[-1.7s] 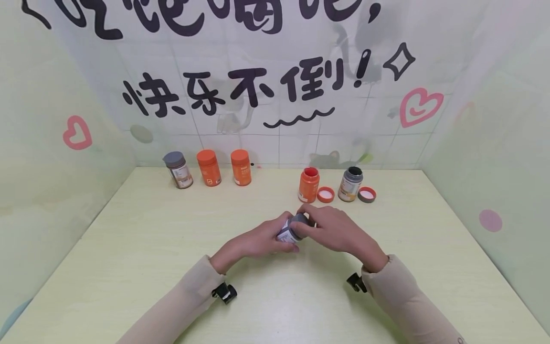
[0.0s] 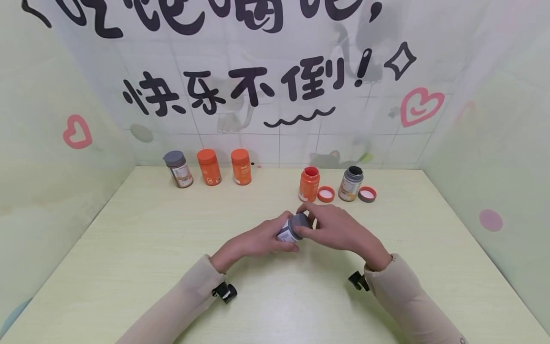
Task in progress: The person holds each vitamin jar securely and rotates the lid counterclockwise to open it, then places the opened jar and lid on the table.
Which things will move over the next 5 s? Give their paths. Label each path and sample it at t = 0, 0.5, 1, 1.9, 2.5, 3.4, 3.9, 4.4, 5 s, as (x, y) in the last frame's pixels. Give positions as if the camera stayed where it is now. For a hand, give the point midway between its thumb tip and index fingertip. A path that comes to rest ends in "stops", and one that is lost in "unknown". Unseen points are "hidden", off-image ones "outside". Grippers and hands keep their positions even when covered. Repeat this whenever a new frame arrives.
small grey vitamin jar: (287, 233) (287, 233) (287, 233) (287, 233) (287, 232) (286, 233) (288, 232) (282, 220) (264, 188)
left hand: (292, 236) (292, 237) (292, 237) (292, 236) (292, 235) (292, 234) (290, 235) (283, 219) (262, 179)

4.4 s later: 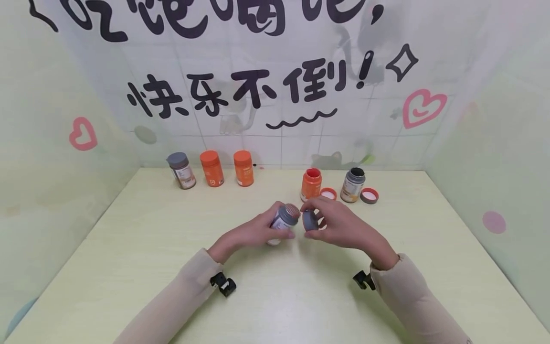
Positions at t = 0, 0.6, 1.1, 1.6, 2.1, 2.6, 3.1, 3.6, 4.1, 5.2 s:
small grey vitamin jar: (284, 221) (267, 189) (262, 186) stops
grey lid with orange inside: (309, 221) (312, 220) (311, 220) (306, 210) (290, 196) (280, 198) (278, 195) (281, 196) stops
large grey-lidded vitamin jar: (181, 170) (181, 170) (181, 170) (181, 170) (181, 170) (181, 170) (181, 170) (182, 170) (179, 172) (216, 188)
left hand: (285, 220) (264, 180) (260, 179) (255, 180) (217, 183) (173, 177) (171, 167) (175, 165) (173, 162) (221, 184)
right hand: (295, 224) (298, 224) (298, 222) (291, 212) (278, 198) (273, 200) (271, 197) (273, 198) (279, 200) (300, 205)

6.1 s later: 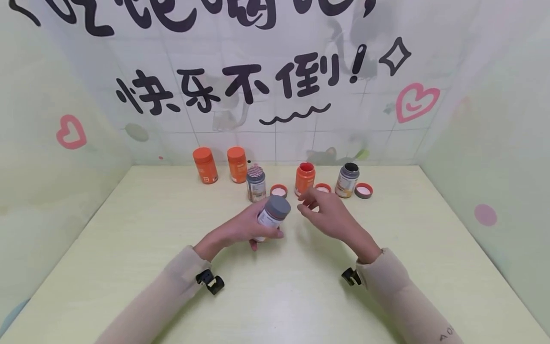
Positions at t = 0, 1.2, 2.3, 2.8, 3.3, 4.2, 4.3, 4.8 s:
large grey-lidded vitamin jar: (272, 217) (282, 234) stops
left hand: (276, 219) (286, 238) stops
right hand: (291, 205) (279, 220) (278, 225) (275, 226) (281, 220) stops

